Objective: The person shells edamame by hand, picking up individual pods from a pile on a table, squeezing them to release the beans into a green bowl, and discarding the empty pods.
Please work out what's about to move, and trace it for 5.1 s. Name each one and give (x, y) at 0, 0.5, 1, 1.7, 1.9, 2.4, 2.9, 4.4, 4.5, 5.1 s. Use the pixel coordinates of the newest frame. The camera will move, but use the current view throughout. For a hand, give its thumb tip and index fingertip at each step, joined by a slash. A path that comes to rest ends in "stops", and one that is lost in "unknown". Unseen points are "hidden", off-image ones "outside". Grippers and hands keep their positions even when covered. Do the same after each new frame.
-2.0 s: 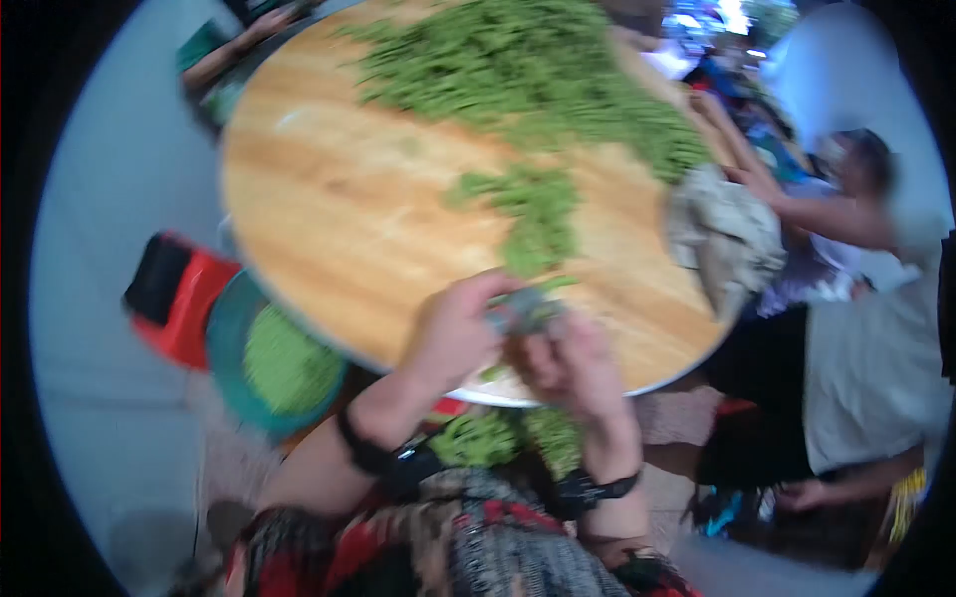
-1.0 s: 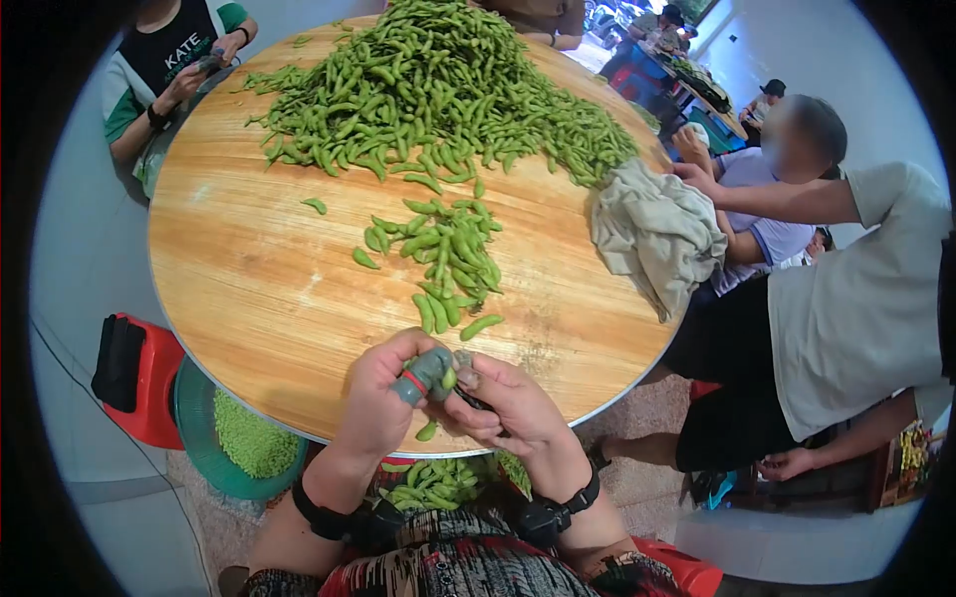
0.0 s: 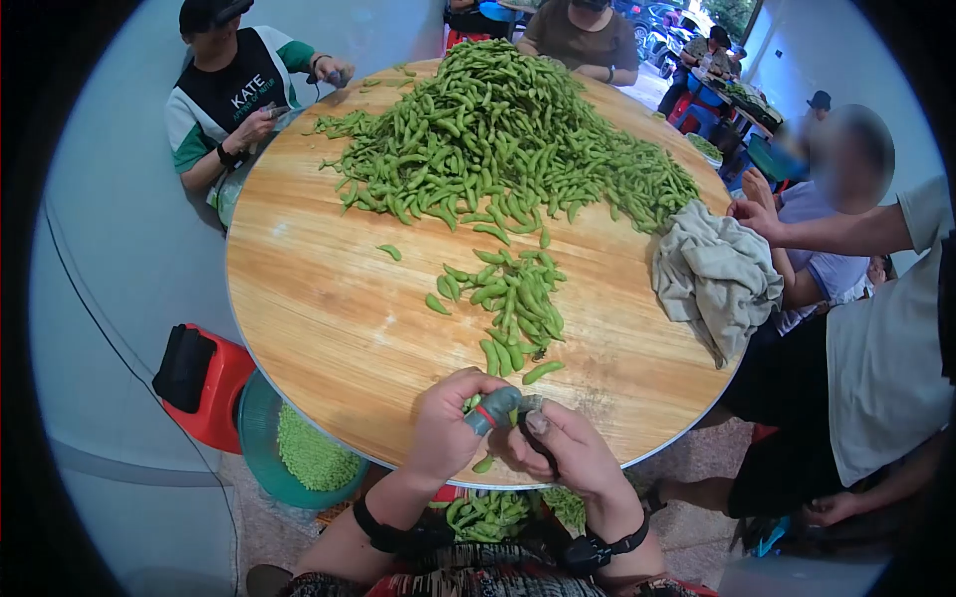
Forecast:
small dark shelling blade: (538, 443) (543, 440) (554, 434) (594, 457) (579, 434) (579, 396) (555, 459) hidden hidden hidden
green edamame pod: (475, 401) (487, 410) (502, 415) (553, 456) hidden hidden hidden hidden hidden hidden
long green edamame pod: (542, 372) (542, 372) (542, 372) (542, 372) (542, 372) (558, 372) (533, 424) hidden hidden hidden
handful of shelled green beans: (471, 404) (482, 413) (496, 419) hidden hidden hidden hidden hidden hidden hidden
left hand: (506, 401)/(509, 396) (522, 411)/(520, 407) (536, 428)/(529, 416) (251, 407)/(255, 392) (266, 442)/(265, 419) (522, 476)/(528, 452) (527, 417)/(530, 417) (521, 419)/(539, 399) (515, 414)/(531, 399) (498, 398)/(509, 390)
right hand: (530, 420)/(516, 442) (539, 419)/(520, 430) (539, 433)/(538, 436) (573, 467)/(567, 464) (559, 441)/(561, 438) (556, 397)/(576, 395) (564, 433)/(543, 464) (563, 392)/(552, 396) (551, 394)/(539, 394) (502, 443)/(517, 443)

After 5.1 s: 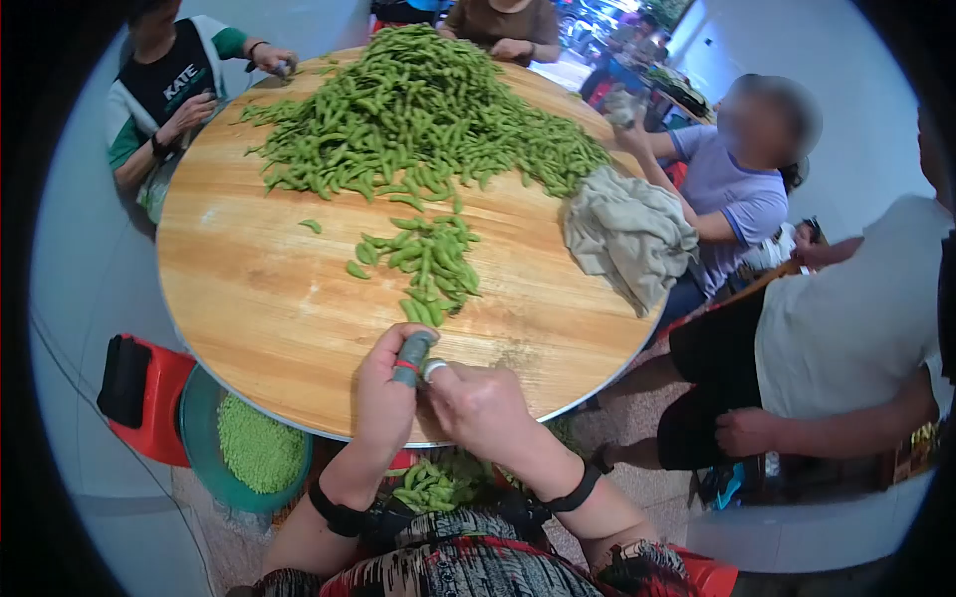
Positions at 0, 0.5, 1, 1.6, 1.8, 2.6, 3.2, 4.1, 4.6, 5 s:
small dark shelling blade: hidden hidden hidden hidden hidden hidden (450, 348) (453, 386) (452, 397) hidden
green edamame pod: hidden hidden hidden (400, 339) (400, 339) (404, 322) (408, 338) (415, 364) (411, 375) hidden
green edamame pod: hidden hidden hidden hidden hidden hidden hidden (444, 330) (444, 330) (416, 338)
left hand: (421, 348)/(430, 338) (416, 357)/(419, 329) (424, 361)/(434, 337) (350, 338)/(355, 320) (351, 347)/(354, 324) (356, 349)/(362, 326) (419, 373)/(422, 359) (407, 342)/(414, 343) (397, 336)/(409, 360) (407, 337)/(401, 312)
right hand: (430, 391)/(445, 389) (434, 379)/(455, 376) (433, 385)/(442, 379) (426, 333)/(419, 317) (425, 340)/(420, 330) (428, 340)/(430, 330) (425, 350)/(422, 335) (436, 355)/(432, 375) (434, 368)/(429, 381) (436, 339)/(435, 347)

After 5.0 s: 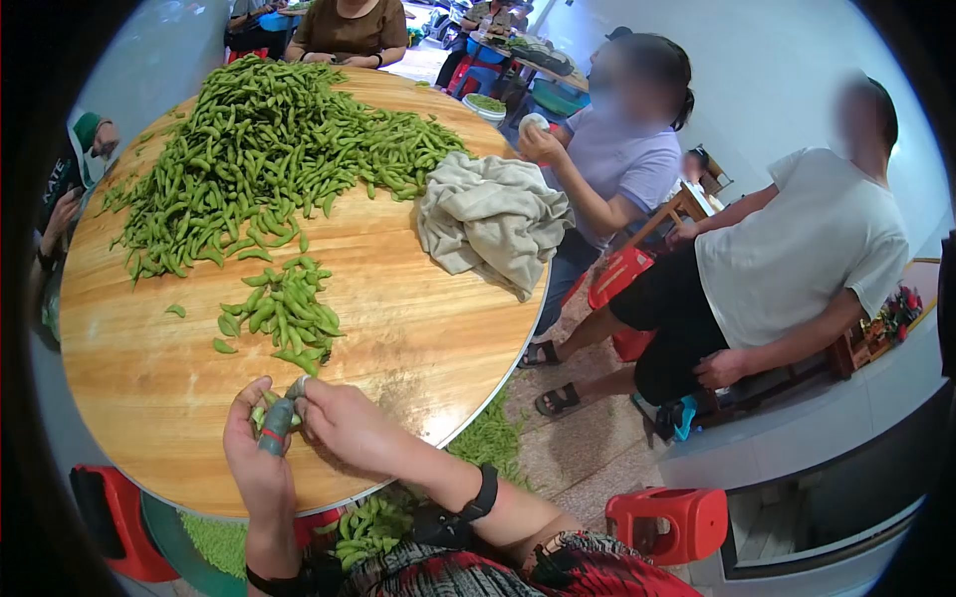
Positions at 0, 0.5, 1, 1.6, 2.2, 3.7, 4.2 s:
small dark shelling blade: hidden hidden hidden (348, 420) (347, 404) (338, 420) (339, 467)
green edamame pod: (284, 409) (298, 421) (312, 433) (310, 413) hidden hidden hidden
green edamame pod: (296, 360) (296, 360) (296, 360) (296, 360) (296, 360) (323, 417) (317, 434)
handful of shelled green beans: (260, 416) hidden hidden (268, 435) (295, 441) hidden (265, 451)
left hand: (278, 409)/(266, 384) (268, 419)/(256, 375) (312, 431)/(288, 374) (296, 436)/(287, 406) (321, 438)/(317, 421) (295, 437)/(291, 409) (287, 431)/(285, 432)
right hand: (304, 402)/(309, 409) (287, 417)/(296, 417) (301, 402)/(303, 398) (320, 383)/(319, 378) (315, 402)/(315, 383) (317, 417)/(329, 426) (321, 443)/(326, 466)

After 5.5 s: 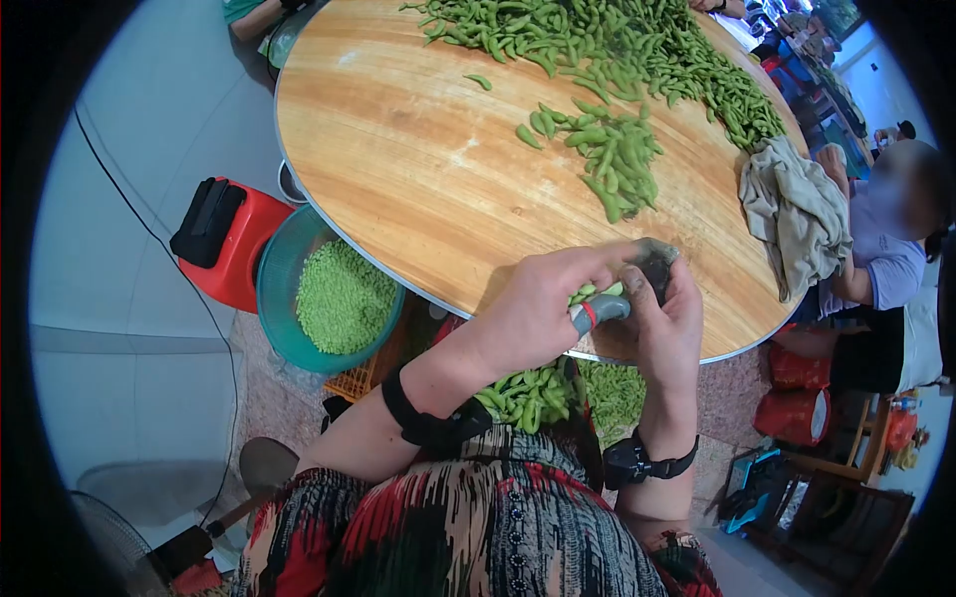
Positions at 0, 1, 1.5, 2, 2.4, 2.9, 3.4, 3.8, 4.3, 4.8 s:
small dark shelling blade: (654, 281) (638, 306) (627, 321) (636, 322) (629, 324) hidden hidden hidden hidden hidden
plump green edamame pod: (606, 201) (597, 203) (602, 272) (614, 269) (618, 280) (603, 222) (609, 241) (635, 287) (636, 272) hidden
left hand: (605, 301)/(626, 240) (283, 263)/(283, 250) (600, 281)/(623, 263) (629, 257)/(617, 270) (639, 249)/(634, 273) (622, 246)/(616, 225) (614, 229)/(631, 204) (640, 286)/(652, 230) (630, 263)/(640, 254) (582, 199)/(589, 221)
right hand: (626, 269)/(635, 247) (607, 238)/(628, 227) (626, 282)/(591, 285) (646, 288)/(619, 314) (628, 292)/(608, 307) (632, 257)/(628, 258) (632, 256)/(628, 265) (652, 250)/(642, 245) (657, 247)/(655, 243) (679, 185)/(684, 182)

